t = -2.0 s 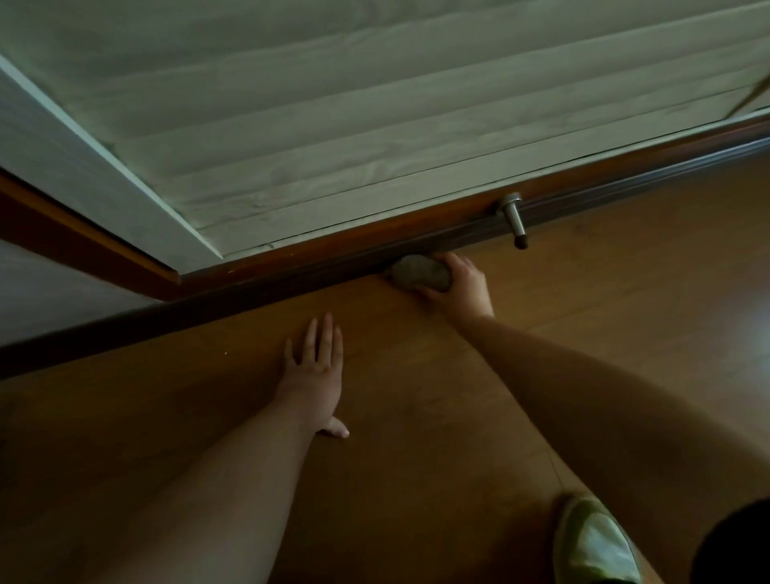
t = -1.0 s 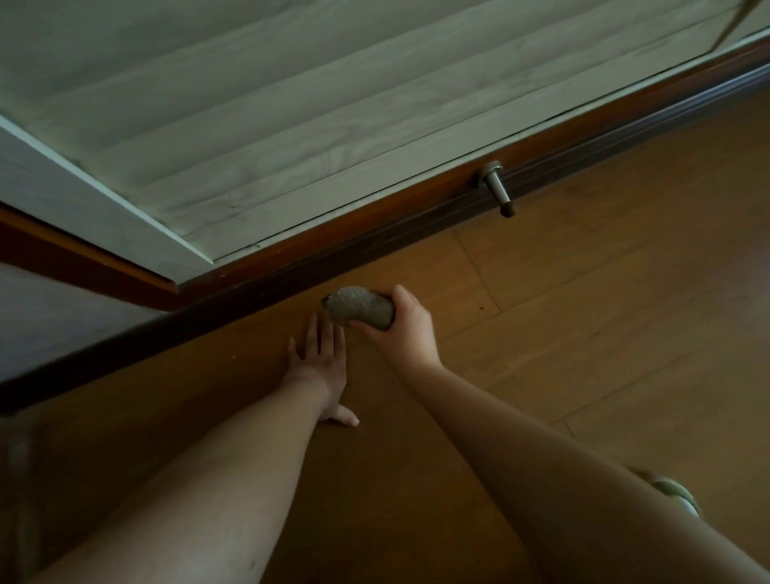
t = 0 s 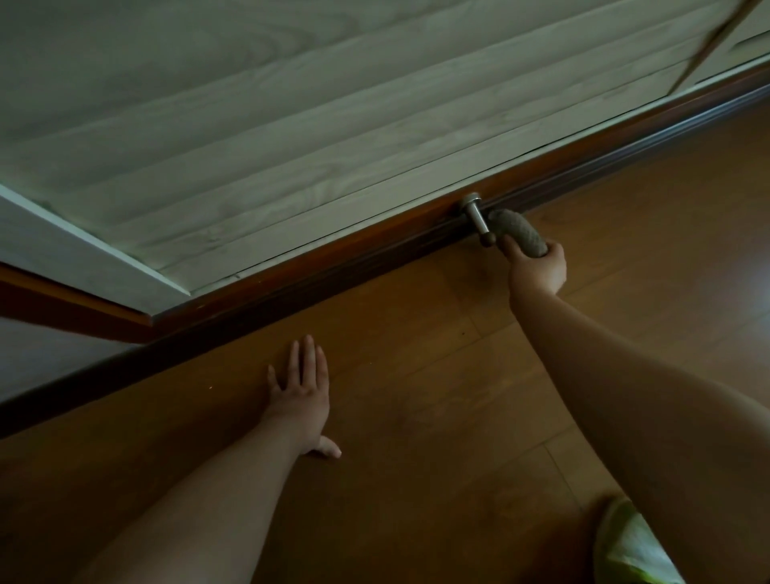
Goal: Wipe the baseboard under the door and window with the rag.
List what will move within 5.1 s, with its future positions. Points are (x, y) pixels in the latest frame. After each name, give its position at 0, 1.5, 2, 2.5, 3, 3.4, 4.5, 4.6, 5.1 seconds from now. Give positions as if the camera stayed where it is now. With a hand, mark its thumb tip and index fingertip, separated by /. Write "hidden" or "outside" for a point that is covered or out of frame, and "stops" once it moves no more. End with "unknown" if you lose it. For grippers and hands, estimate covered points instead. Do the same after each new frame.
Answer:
grey folded rag: (517, 231) (483, 273) (572, 334) (619, 332) (582, 289) (575, 290) (568, 283) (568, 285) (535, 259)
left hand: (337, 451)/(318, 350) (338, 451)/(319, 349) (409, 424)/(403, 331) (496, 343)/(478, 288) (487, 351)/(478, 295) (480, 359)/(476, 304) (507, 340)/(484, 254) (508, 348)/(480, 260) (499, 358)/(482, 266)
right hand: (509, 235)/(531, 237) (477, 277)/(501, 276) (561, 338)/(588, 333) (610, 334)/(637, 333) (576, 299)/(599, 271) (568, 302)/(590, 271) (574, 294)/(585, 261) (567, 296)/(586, 265) (535, 271)/(547, 245)

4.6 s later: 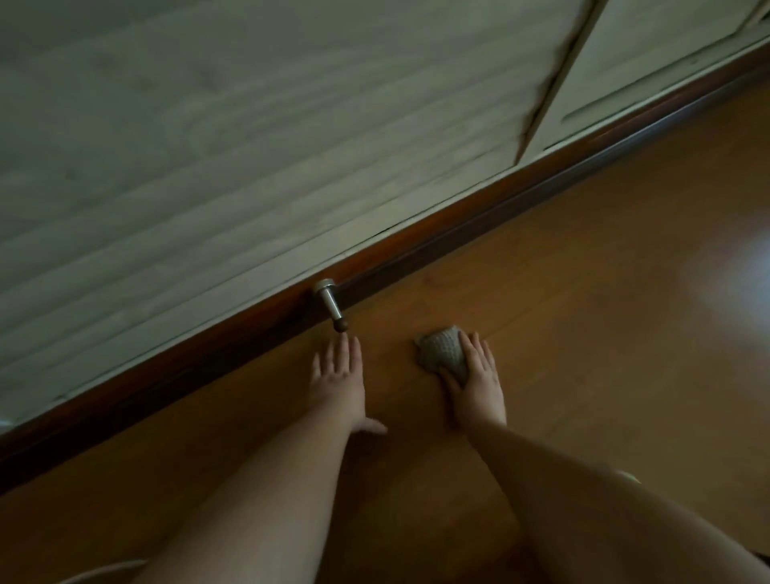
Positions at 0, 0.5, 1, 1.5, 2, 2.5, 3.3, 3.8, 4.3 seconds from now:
grey folded rag: (443, 353) (403, 332) (363, 314) (428, 277) (487, 242) (363, 304) (489, 234) (362, 295) (462, 234)
right hand: (440, 366)/(461, 330) (401, 346)/(417, 315) (359, 327)/(370, 303) (431, 287)/(434, 262) (484, 257)/(498, 238) (360, 318)/(370, 290) (481, 248)/(501, 230) (359, 310)/(371, 279) (457, 250)/(475, 223)

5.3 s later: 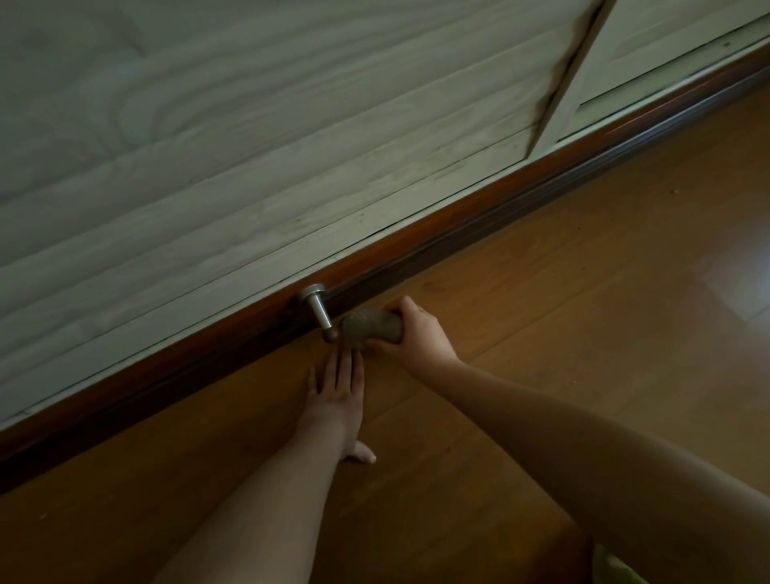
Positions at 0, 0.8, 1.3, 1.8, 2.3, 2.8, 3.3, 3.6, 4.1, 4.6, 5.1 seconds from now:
grey folded rag: (372, 326) (576, 297) (609, 308) (635, 263) (622, 267) (621, 266) (512, 249) (498, 244) (609, 187) (511, 243) (541, 213)
left hand: (374, 451)/(355, 350) (377, 454)/(384, 353) (540, 316)/(528, 269) (528, 323)/(526, 283) (524, 323)/(523, 282) (550, 348)/(531, 275) (556, 347)/(504, 281) (558, 349)/(495, 289) (569, 346)/(498, 290) (552, 356)/(497, 290) (554, 354)/(500, 289)
right hand: (370, 339)/(386, 311) (565, 298)/(593, 295) (600, 311)/(617, 304) (629, 274)/(654, 249) (621, 275)/(640, 249) (619, 280)/(638, 254) (519, 260)/(520, 237) (505, 254)/(505, 230) (609, 198)/(620, 177) (517, 255)/(519, 229) (549, 226)/(550, 195)

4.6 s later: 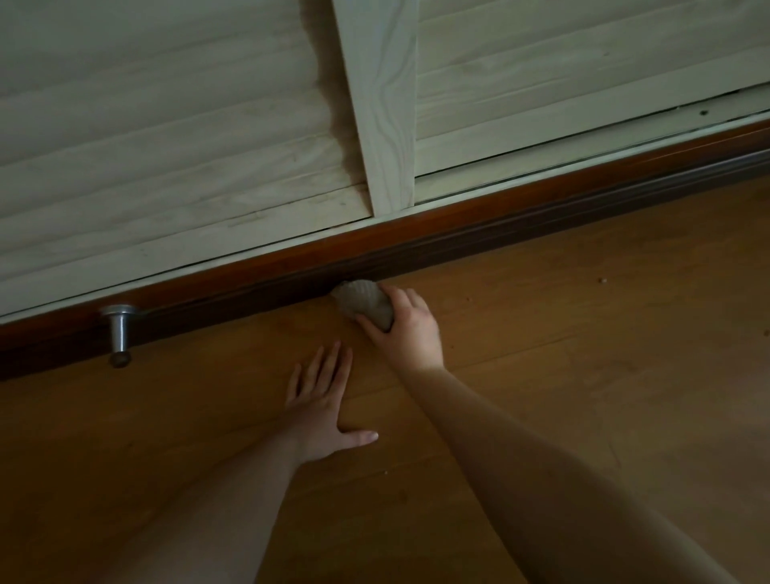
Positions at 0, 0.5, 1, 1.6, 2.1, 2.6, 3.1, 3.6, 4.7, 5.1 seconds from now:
grey folded rag: (363, 302) (410, 275) (546, 242) (350, 274) (557, 217) (538, 258) (539, 249) (652, 225) (739, 456) outside
left hand: (379, 436)/(347, 347) (379, 435)/(347, 347) (378, 434)/(347, 346) (380, 432)/(345, 347) (382, 434)/(349, 347) (454, 406)/(432, 309) (491, 400)/(434, 306) (495, 395)/(435, 303) (626, 392)/(650, 343) (641, 351)/(657, 311)
right hand: (363, 317)/(382, 287) (414, 292)/(426, 256) (544, 260)/(566, 232) (343, 285)/(367, 257) (547, 232)/(578, 204) (530, 267)/(559, 249) (536, 262)/(552, 234) (653, 235)/(682, 217) (724, 461)/outside outside

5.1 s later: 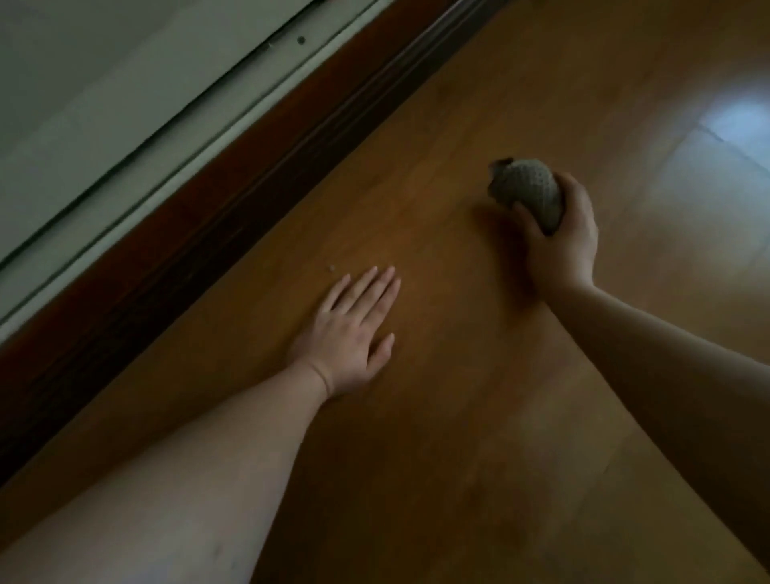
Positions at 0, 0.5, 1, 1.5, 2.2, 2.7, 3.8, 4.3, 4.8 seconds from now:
grey folded rag: (527, 191) (512, 154) (509, 154) (381, 223) (309, 192) (413, 106) (347, 121) (438, 28) (309, 231)
left hand: (394, 331)/(395, 277) (389, 352)/(391, 291) (390, 342)/(390, 287) (397, 329)/(390, 286) (393, 330)/(392, 282) (395, 331)/(393, 281) (393, 330)/(390, 280) (392, 334)/(388, 284) (391, 336)/(388, 290)
right hand: (517, 203)/(553, 172) (504, 162)/(534, 127) (505, 163)/(534, 129) (385, 239)/(396, 206) (315, 204)/(317, 168) (417, 123)/(431, 97) (348, 132)/(363, 107) (442, 38)/(458, 12) (313, 238)/(321, 207)

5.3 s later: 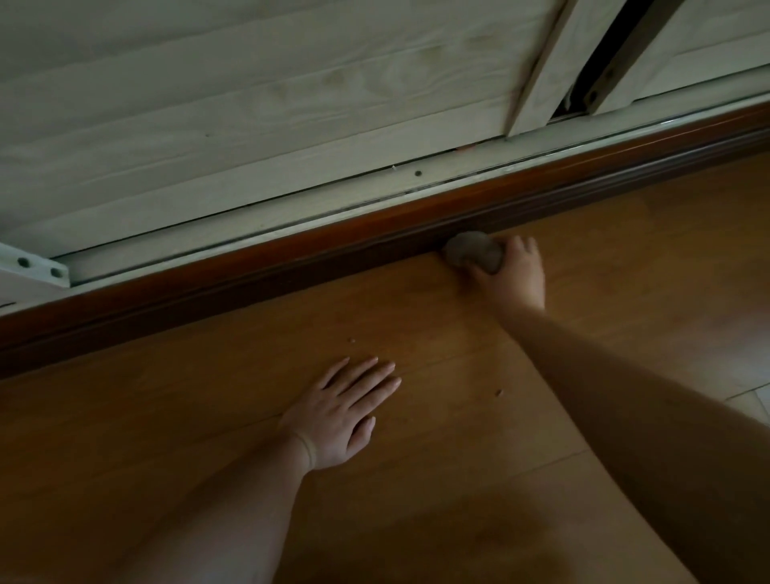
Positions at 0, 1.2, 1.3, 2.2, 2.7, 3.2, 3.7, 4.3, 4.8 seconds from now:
grey folded rag: (473, 250) (594, 324) (598, 329) (487, 263) (640, 199) (493, 247) (626, 196) (526, 217) (755, 178)
left hand: (373, 416)/(392, 372) (480, 387)/(479, 311) (484, 372)/(484, 301) (504, 207)/(534, 155) (503, 207)/(530, 161) (500, 207)/(524, 165) stops
right hand: (472, 265)/(495, 243) (586, 328)/(615, 311) (590, 334)/(618, 317) (482, 274)/(505, 245) (635, 208)/(656, 193) (486, 259)/(507, 229) (616, 210)/(642, 182) (520, 230)/(537, 202) (744, 183)/outside

